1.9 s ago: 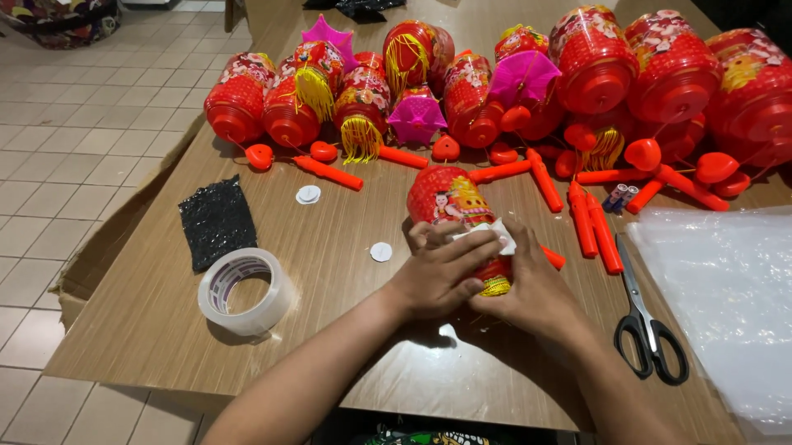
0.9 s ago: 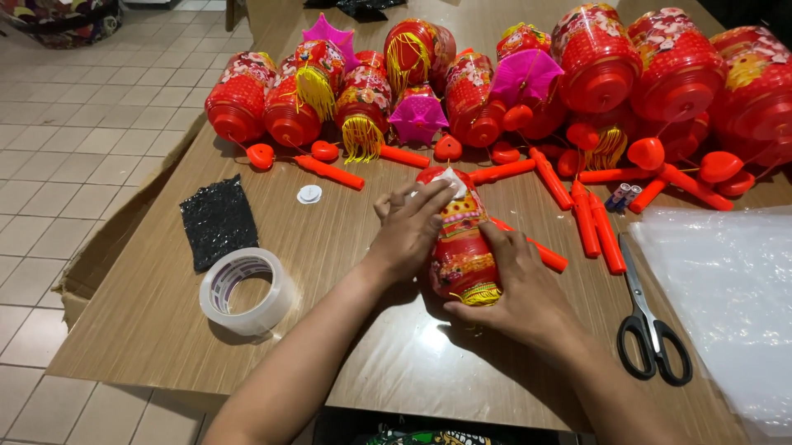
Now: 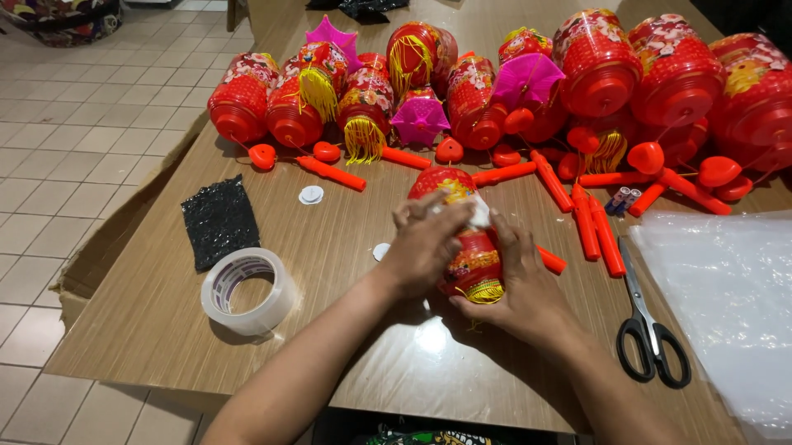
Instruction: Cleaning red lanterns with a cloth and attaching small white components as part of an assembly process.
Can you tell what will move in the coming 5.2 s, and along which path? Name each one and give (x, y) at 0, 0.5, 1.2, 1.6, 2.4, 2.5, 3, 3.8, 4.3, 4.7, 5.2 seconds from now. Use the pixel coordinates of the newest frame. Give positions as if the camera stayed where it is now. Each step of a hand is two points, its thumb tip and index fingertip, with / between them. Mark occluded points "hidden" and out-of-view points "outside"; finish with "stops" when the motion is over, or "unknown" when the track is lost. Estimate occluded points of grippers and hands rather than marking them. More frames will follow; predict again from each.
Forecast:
red floral lantern with yellow tassel: (460, 235) (457, 239) (450, 242) (457, 224) (451, 236) (454, 242) (452, 245) (448, 239) (446, 244) (450, 228) (447, 236)
small white cloth: (471, 211) (443, 181) (436, 177) (498, 243) (482, 230) (453, 196) (466, 219) (460, 213) (445, 188) (481, 225) (447, 186)
left hand: (462, 243)/(475, 210) (426, 205)/(445, 181) (421, 198)/(437, 176) (487, 286)/(500, 241) (468, 269)/(483, 235) (437, 218)/(450, 195) (456, 251)/(467, 222) (450, 241)/(461, 213) (428, 212)/(443, 188) (469, 270)/(487, 228) (440, 226)/(449, 187)
right hand: (453, 310)/(492, 210) (450, 308)/(490, 206) (446, 322)/(486, 220) (467, 313)/(504, 227) (467, 327)/(490, 235) (468, 328)/(482, 233) (459, 322)/(485, 239) (449, 320)/(480, 230) (450, 322)/(471, 231) (463, 313)/(494, 235) (467, 318)/(480, 238)

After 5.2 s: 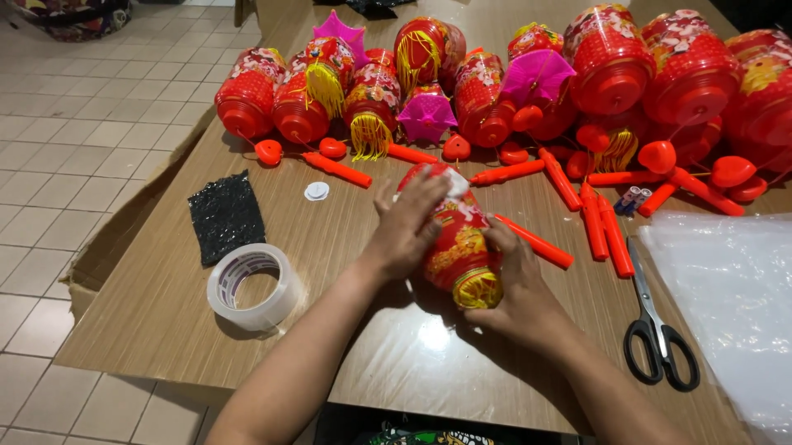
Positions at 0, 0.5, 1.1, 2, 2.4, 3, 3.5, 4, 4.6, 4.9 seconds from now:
small white cloth: (453, 184) (445, 176) (469, 212) (485, 237) (437, 176) (487, 227) (436, 171) (424, 177) (457, 190) (457, 191)
left hand: (445, 225)/(455, 185) (430, 204)/(444, 176) (457, 249)/(471, 211) (459, 272)/(488, 240) (412, 195)/(437, 179) (469, 261)/(487, 232) (426, 201)/(435, 174) (414, 207)/(422, 184) (425, 221)/(456, 188) (416, 225)/(453, 189)
right hand: (471, 318)/(485, 237) (459, 316)/(471, 242) (459, 322)/(477, 234) (470, 294)/(495, 218) (462, 312)/(471, 223) (486, 296)/(489, 223) (471, 304)/(485, 217) (473, 301)/(511, 202) (461, 307)/(488, 213) (458, 308)/(484, 215)

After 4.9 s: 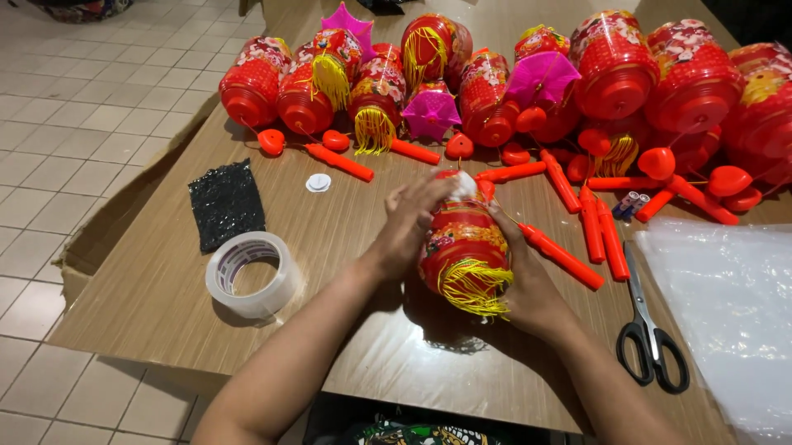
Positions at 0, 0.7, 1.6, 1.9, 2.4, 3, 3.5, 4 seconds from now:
red floral lantern with yellow tassel: (462, 241) (450, 245) (464, 217) (493, 234) (463, 246) (451, 256) (487, 212) (467, 251)
small white cloth: (462, 185) (455, 183) (432, 171) (470, 198) (454, 181) (464, 189) (452, 170) (482, 210)
left hand: (421, 217)/(457, 184) (415, 197)/(456, 183) (420, 214)/(434, 180) (450, 267)/(463, 205) (402, 192)/(446, 180) (413, 192)/(464, 189) (428, 217)/(445, 176) (422, 226)/(477, 208)
right hand: (458, 302)/(488, 211) (462, 309)/(471, 215) (469, 271)/(507, 203) (468, 289)/(494, 236) (457, 296)/(496, 208) (451, 305)/(474, 219) (473, 279)/(507, 220) (460, 297)/(492, 216)

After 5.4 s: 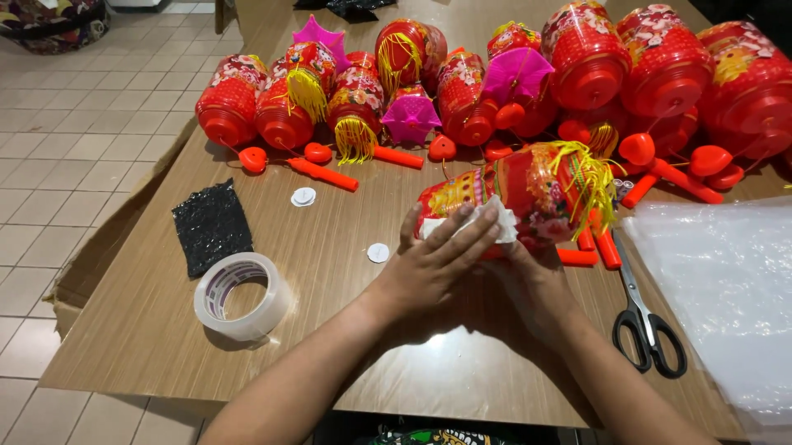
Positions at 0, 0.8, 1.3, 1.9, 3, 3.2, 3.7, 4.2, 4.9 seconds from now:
red floral lantern with yellow tassel: (514, 200) (467, 248) (475, 239) (494, 219) (517, 208) (511, 213) (467, 243) (479, 232) (474, 230)
small white cloth: (485, 224) (484, 240) (476, 218) (500, 269) (468, 234) (456, 220) (483, 272) (459, 213) (470, 234)
left hand: (486, 270)/(501, 231) (459, 306)/(488, 248) (449, 279)/(474, 227) (510, 316)/(518, 275) (459, 264)/(472, 245) (448, 236)/(459, 224) (469, 279)/(480, 280) (447, 236)/(460, 222) (461, 261)/(474, 243)
right hand: (496, 242)/(506, 206) (461, 286)/(484, 212) (466, 281)/(497, 203) (477, 268)/(512, 195) (484, 268)/(531, 201) (481, 276)/(525, 198) (497, 287)/(481, 211) (469, 276)/(505, 193) (462, 277)/(503, 191)

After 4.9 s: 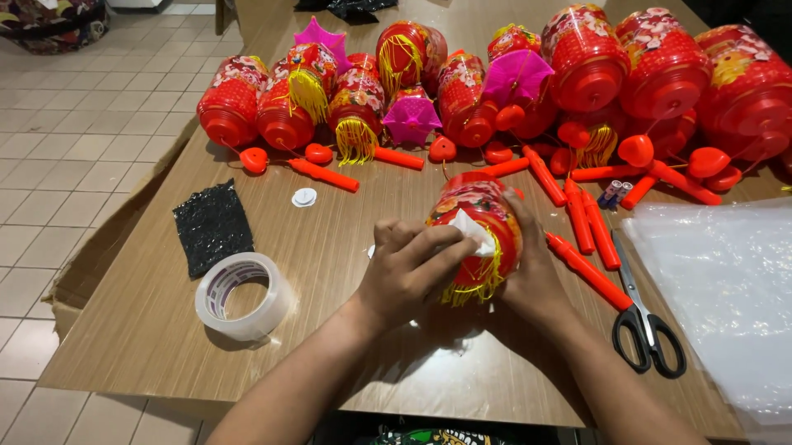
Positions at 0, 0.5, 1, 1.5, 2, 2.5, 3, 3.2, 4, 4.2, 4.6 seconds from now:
red floral lantern with yellow tassel: (475, 230) (490, 215) (513, 202) (511, 207) (494, 212) (506, 210) (479, 220) (491, 218) (489, 226) (509, 214) (475, 218)
small white cloth: (471, 234) (479, 249) (472, 249) (450, 225) (479, 250) (462, 238) (466, 249) (455, 240) (441, 213) (463, 234) (498, 260)
left hand: (462, 260)/(475, 242) (475, 273)/(485, 261) (470, 279)/(474, 261) (451, 255)/(454, 237) (502, 313)/(490, 262) (475, 272)/(478, 253) (470, 282)/(477, 261) (464, 275)/(464, 257) (436, 238)/(440, 225) (468, 270)/(474, 256) (485, 283)/(499, 277)
right hand: (462, 277)/(503, 191) (483, 261)/(530, 188) (494, 240)/(559, 177) (493, 245)/(560, 176) (490, 252)/(539, 182) (494, 248)/(561, 176) (474, 260)/(514, 193) (486, 256)/(529, 187) (472, 266)/(522, 187) (477, 267)/(530, 191) (478, 258)/(511, 191)

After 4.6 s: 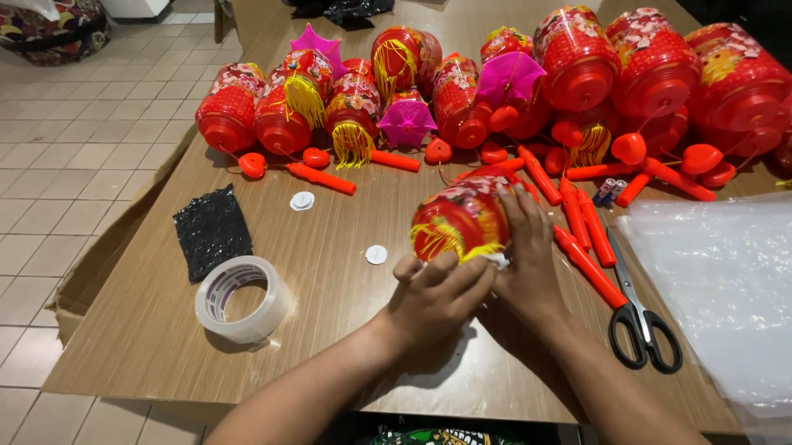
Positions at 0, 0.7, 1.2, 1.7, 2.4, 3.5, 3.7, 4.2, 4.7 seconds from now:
red floral lantern with yellow tassel: (468, 219) (495, 221) (502, 206) (504, 213) (486, 230) (520, 212) (515, 213) (502, 217) (504, 218)
small white cloth: (490, 260) (428, 229) (482, 243) (491, 261) (495, 268) (476, 261) (482, 273) (491, 248) (486, 247)
left hand: (478, 282)/(491, 276) (427, 214)/(432, 195) (496, 301)/(494, 253) (492, 313)/(499, 276) (490, 296)/(504, 290) (503, 335)/(501, 285) (503, 306)/(503, 297) (494, 280)/(508, 269) (487, 277)/(492, 273)
right hand: (473, 258)/(502, 192) (482, 255)/(508, 195) (503, 227)/(489, 206) (554, 201)/(498, 188) (528, 200)/(465, 211) (569, 182)/(491, 194) (567, 180)/(489, 192) (565, 195)/(495, 205) (561, 194)/(498, 204)

